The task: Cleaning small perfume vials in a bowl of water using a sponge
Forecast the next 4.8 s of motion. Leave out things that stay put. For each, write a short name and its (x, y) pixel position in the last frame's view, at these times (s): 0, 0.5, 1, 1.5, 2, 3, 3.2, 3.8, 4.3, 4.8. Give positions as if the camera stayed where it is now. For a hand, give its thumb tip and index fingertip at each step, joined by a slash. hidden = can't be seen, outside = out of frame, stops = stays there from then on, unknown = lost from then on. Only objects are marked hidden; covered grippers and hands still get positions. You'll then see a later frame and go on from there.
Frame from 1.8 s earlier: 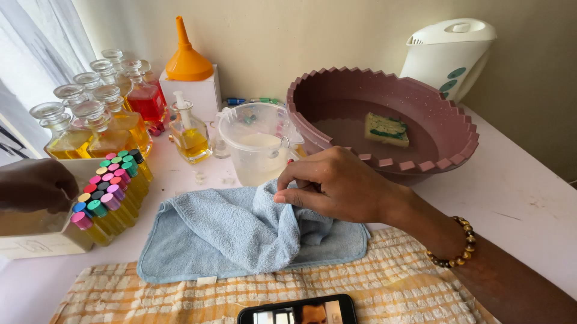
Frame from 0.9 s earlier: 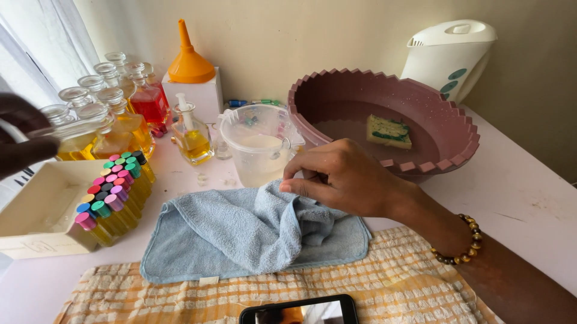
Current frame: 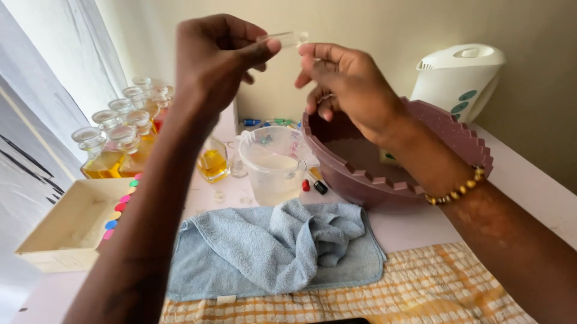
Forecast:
small clear glass vial: (283, 40) (278, 58) (259, 131) hidden hidden (262, 150) (274, 137) (284, 117) (277, 109) (274, 103)
left hand: (284, 44)/(268, 47) (282, 88)/(262, 72) (277, 98)/(271, 109) (285, 98)/(283, 120) (284, 119)/(281, 125) (280, 101)/(281, 115) (272, 99)/(274, 117) (285, 134)/(285, 119) (283, 123)/(279, 112) (283, 113)/(276, 104)
right hand: (302, 66)/(299, 58) (270, 63)/(271, 31) (272, 151)/(256, 131) (274, 177)/(263, 168) (262, 185)/(267, 145) (264, 162)/(261, 157) (275, 142)/(269, 136) (296, 111)/(276, 111) (289, 134)/(272, 89) (277, 127)/(274, 85)

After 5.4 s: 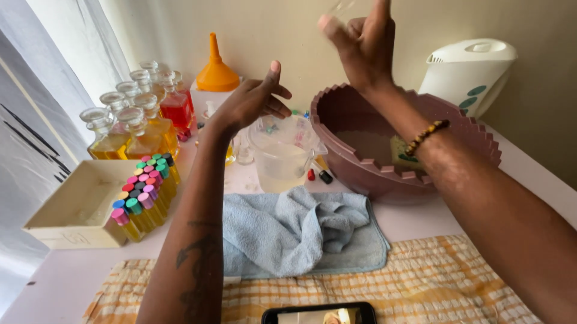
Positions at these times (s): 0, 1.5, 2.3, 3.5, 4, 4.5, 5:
small clear glass vial: (341, 9) hidden hidden (288, 120) (283, 108) (287, 112) (298, 84)
left hand: (278, 62)/(292, 101) (262, 38)/(298, 82) (277, 40)/(304, 84) (287, 118)/(278, 117) (286, 114)/(282, 118) (299, 123)/(292, 113) (299, 88)/(295, 81)

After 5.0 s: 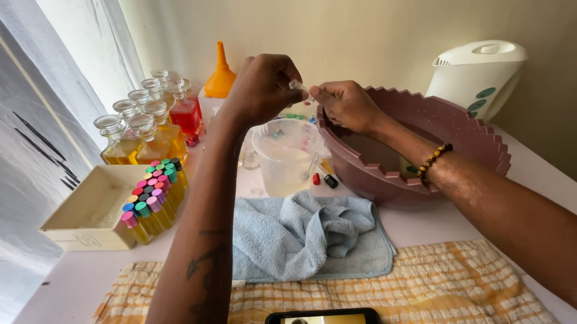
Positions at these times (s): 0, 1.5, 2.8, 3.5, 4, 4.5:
small clear glass vial: (301, 91) hidden hidden (297, 107) (296, 100) (305, 90)
left hand: (302, 95)/(298, 87) (301, 153)/(300, 150) (300, 149)/(298, 150) (300, 104)/(296, 106) (302, 89)/(294, 94) (283, 64)/(300, 102)
right hand: (311, 87)/(315, 109) (311, 94)/(312, 105) (317, 111)/(308, 104) (307, 132)/(295, 88) (302, 121)/(296, 77) (305, 93)/(318, 50)

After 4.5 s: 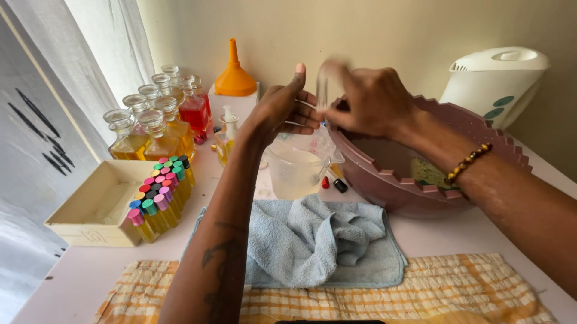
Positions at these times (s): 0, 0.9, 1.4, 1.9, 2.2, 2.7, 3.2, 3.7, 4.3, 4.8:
small clear glass vial: (322, 91) (320, 92) (349, 63) outside outside (365, 25) (381, 165) (397, 309) (397, 305) (400, 174)
left hand: (301, 63)/(314, 103) (287, 50)/(323, 92) (295, 53)/(326, 94) (286, 52)/(324, 95) (288, 56)/(325, 95) (301, 62)/(329, 101) (312, 68)/(322, 103) (317, 73)/(325, 106) (319, 76)/(326, 108) (325, 81)/(328, 108)
right hand: (320, 94)/(337, 50) (364, 34)/(378, 2) (370, 58)/(399, 20) (344, 43)/outside (368, 41)/(397, 14) (347, 67)/(374, 39) (321, 96)/(330, 90) (351, 205)/(359, 201) (394, 316)/(398, 305) (405, 195)/(403, 188)

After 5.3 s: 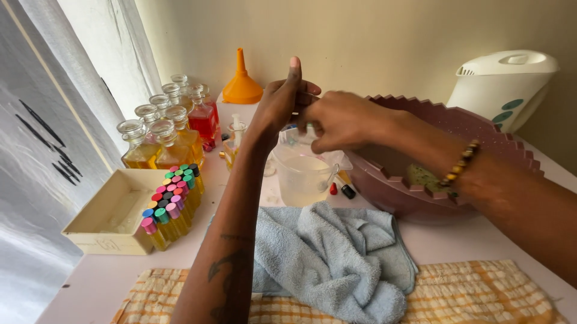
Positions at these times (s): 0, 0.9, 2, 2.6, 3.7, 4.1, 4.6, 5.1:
small clear glass vial: (307, 133) (292, 138) (305, 105) (307, 143) (313, 129) (308, 116) (312, 99) (367, 17)
left hand: (297, 60)/(316, 93) (283, 46)/(296, 71) (303, 108)/(303, 95) (295, 117)/(299, 88) (311, 132)/(315, 107) (313, 117)/(308, 83) (310, 96)/(301, 55) (301, 59)/(324, 97)
right hand: (314, 147)/(315, 135) (297, 150)/(292, 138) (309, 122)/(302, 86) (300, 141)/(303, 134) (313, 123)/(313, 118) (318, 140)/(307, 95) (313, 110)/(317, 75) (355, 49)/(382, 13)

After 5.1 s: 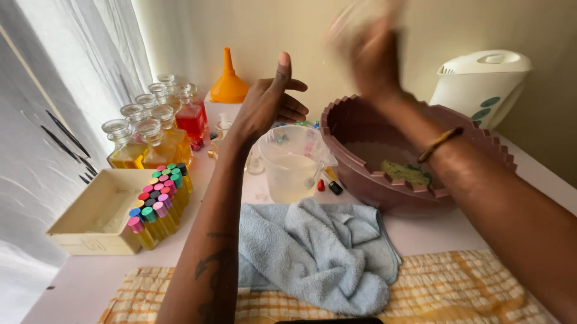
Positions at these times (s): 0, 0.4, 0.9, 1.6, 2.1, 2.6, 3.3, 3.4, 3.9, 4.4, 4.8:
small clear glass vial: (347, 16) (292, 93) outside (309, 82) (332, 53) (360, 17) (359, 27) (359, 29) (366, 21) (317, 75) (347, 34)
left hand: (284, 56)/(309, 95) (271, 42)/(303, 86) (257, 55)/(305, 74) (261, 57)/(312, 86) (265, 64)/(316, 101) (265, 65)/(315, 103) (277, 68)/(319, 108) (278, 67)/(318, 107) (277, 71)/(319, 111) (277, 70)/(318, 106) (275, 72)/(310, 101)
right hand: (337, 47)/(363, 13) (294, 113)/(292, 68) (373, 11)/outside (315, 95)/(329, 42) (342, 65)/(361, 56) (349, 49)/(368, 12) outside/(410, 16) (367, 43)/(377, 25) (328, 66)/(357, 26) (319, 97)/(329, 48) (333, 61)/(358, 29)

